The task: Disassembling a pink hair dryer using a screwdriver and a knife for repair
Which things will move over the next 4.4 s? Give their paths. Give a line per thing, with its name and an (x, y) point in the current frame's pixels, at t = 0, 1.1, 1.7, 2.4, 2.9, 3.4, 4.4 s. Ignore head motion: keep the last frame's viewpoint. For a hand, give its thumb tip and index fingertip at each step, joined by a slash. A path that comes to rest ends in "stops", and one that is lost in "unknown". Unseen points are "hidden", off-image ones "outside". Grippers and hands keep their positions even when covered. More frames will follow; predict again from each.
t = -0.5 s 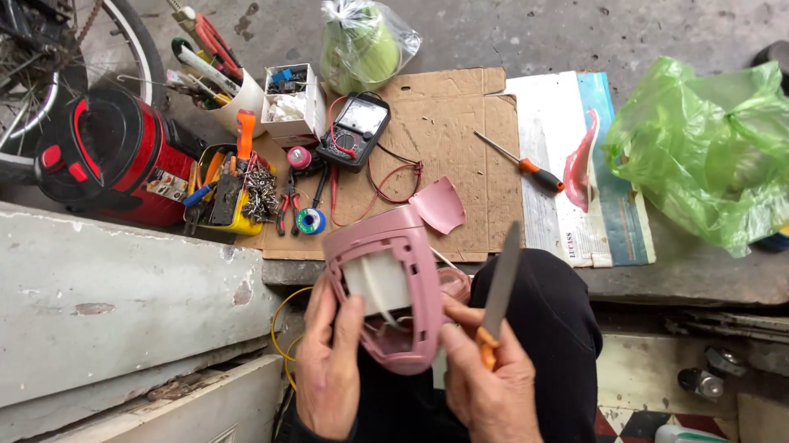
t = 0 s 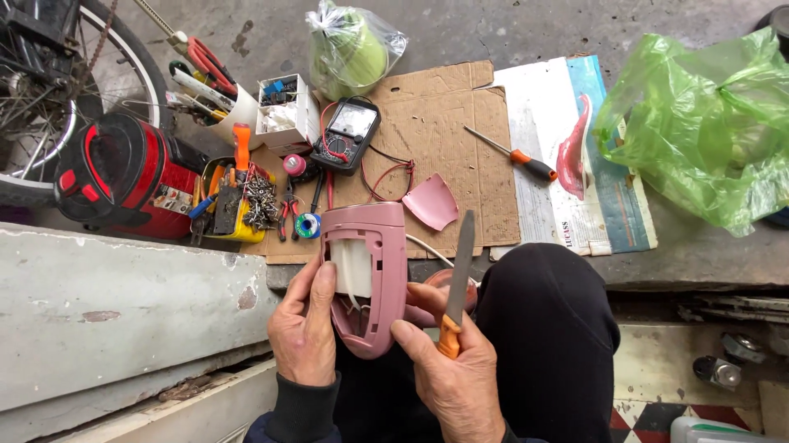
pink plastic appliance body (hair dryer): (366, 278) (416, 284) (448, 290) (426, 291) (448, 299) (441, 301) (443, 296)
orange-handled knife: (455, 302) (480, 302) (515, 346) (628, 314) (735, 338) (648, 313) (605, 339)
left hand: (330, 275)/(327, 255) (374, 273)/(363, 246) (401, 271)/(391, 240) (400, 302)/(379, 260) (424, 376)/(403, 339) (428, 373)/(409, 340) (426, 370)/(407, 337)
right hand: (400, 335)/(411, 291) (480, 293)/(441, 298) (512, 329)/(481, 334) (636, 348)/(637, 278) (755, 368)/(733, 308) (629, 290)/(656, 286) (546, 318)/(561, 302)

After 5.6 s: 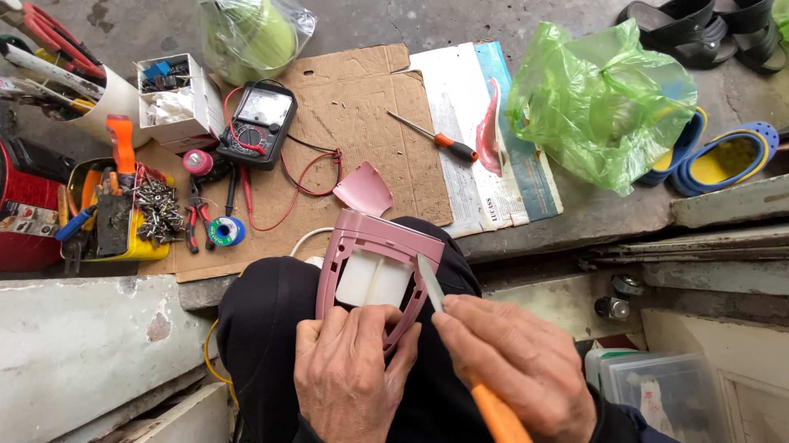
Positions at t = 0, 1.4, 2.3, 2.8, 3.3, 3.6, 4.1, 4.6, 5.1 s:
pink plastic appliance body (hair dryer): (377, 277) (381, 275) (378, 277) (381, 284) (376, 283) (377, 278) (380, 275) (382, 288) (280, 247)
orange-handled knife: (466, 359) (562, 316) (573, 256) (565, 298) (558, 316) (546, 333) (585, 336) (455, 190) (434, 210)
left hand: (410, 321)/(396, 318) (342, 272)/(328, 225) (333, 343)/(329, 309) (354, 367)/(353, 334) (381, 365)/(371, 334) (399, 338)/(389, 315) (385, 334)/(378, 321) (403, 331)/(344, 262) (314, 291)/(189, 202)
right hand: (454, 353)/(449, 320) (490, 301)/(486, 276) (513, 266)/(510, 249) (502, 294)/(495, 276) (491, 301)/(489, 282) (481, 308)/(483, 287) (514, 302)/(517, 289) (457, 211)/(470, 200) (358, 342)/(359, 263)

